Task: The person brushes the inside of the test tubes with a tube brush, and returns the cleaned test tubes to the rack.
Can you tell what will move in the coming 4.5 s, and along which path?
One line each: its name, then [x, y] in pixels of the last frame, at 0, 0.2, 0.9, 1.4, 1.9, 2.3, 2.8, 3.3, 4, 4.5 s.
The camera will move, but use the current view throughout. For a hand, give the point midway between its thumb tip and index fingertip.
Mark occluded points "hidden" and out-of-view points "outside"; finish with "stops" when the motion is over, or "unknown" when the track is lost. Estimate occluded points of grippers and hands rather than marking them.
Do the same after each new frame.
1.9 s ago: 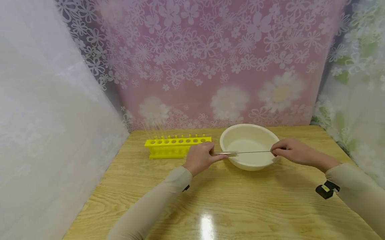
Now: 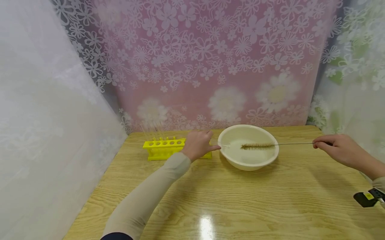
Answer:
wire tube brush: [282, 145] [281, 146] [280, 149] [280, 151] [279, 151] [279, 151] [277, 149] [275, 150] stops
clear glass test tube: [208, 144] [208, 142] [210, 140] [211, 140] [211, 140] [212, 140] [215, 132] [202, 121] [199, 122] [200, 133]
left hand: [218, 145] [221, 144] [224, 143] [225, 143] [224, 142] [223, 140] [219, 135] [207, 119] [205, 121] [206, 131]
right hand: [315, 142] [315, 142] [314, 143] [313, 143] [313, 143] [312, 143] [310, 143] [308, 145] stops

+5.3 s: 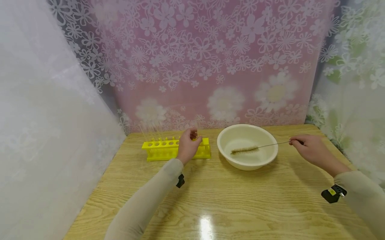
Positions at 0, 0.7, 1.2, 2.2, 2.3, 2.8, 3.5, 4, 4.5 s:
clear glass test tube: [157, 140] [157, 140] [157, 140] [157, 140] [157, 140] [157, 140] [158, 138] [160, 137] [159, 131]
left hand: [204, 134] [189, 140] [178, 143] [166, 139] [166, 139] [166, 139] [167, 139] [168, 138] [168, 132]

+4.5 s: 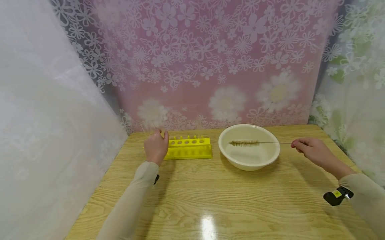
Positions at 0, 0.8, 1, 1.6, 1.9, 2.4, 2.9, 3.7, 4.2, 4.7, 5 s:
wire tube brush: [264, 143] [265, 141] [265, 141] [266, 142] [267, 142] [271, 139] [272, 139] [262, 141] [253, 143] [242, 146] [237, 148]
clear glass test tube: [161, 131] [166, 122] [174, 125] [197, 137] [208, 143] [212, 146] [212, 148] [214, 149] [219, 149] stops
left hand: [169, 132] [174, 125] [183, 127] [204, 140] [213, 144] [219, 148] [220, 149] [226, 150] [229, 150] [231, 151] [232, 152]
right hand: [295, 143] [295, 142] [295, 142] [297, 142] [299, 141] [304, 137] [304, 137] [294, 138] [284, 139] [273, 143] [266, 145]

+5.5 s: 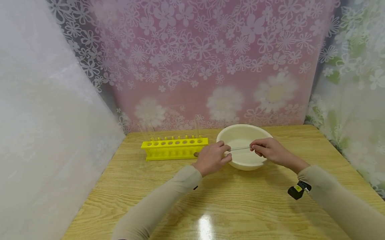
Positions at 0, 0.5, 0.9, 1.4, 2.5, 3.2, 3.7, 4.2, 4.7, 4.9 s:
right hand: [254, 148] [254, 148] [258, 148] [260, 155] [259, 153] [262, 153] [260, 157] stops

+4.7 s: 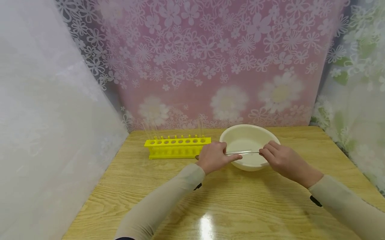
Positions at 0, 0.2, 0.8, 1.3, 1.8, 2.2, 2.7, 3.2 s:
wire tube brush: [230, 154] [229, 155] [229, 155] [229, 155] [228, 157] [227, 156] [230, 155] [250, 154]
left hand: [236, 157] [236, 158] [235, 159] [235, 158] [235, 160] [232, 160] [232, 159] [225, 159]
right hand: [265, 155] [264, 157] [262, 155] [263, 157] [259, 162] [259, 160] [262, 159] [282, 155]

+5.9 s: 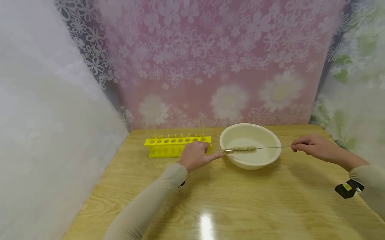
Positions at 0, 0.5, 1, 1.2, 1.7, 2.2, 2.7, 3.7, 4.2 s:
wire tube brush: [263, 148] [249, 150] [225, 152] [223, 152] [227, 152] [248, 148] [257, 146] [222, 153] [226, 153]
left hand: [217, 156] [223, 157] [229, 156] [228, 156] [229, 157] [219, 155] [216, 156] [225, 157] [227, 158]
right hand: [294, 147] [281, 148] [256, 151] [253, 152] [257, 153] [277, 146] [289, 144] [251, 153] [257, 153]

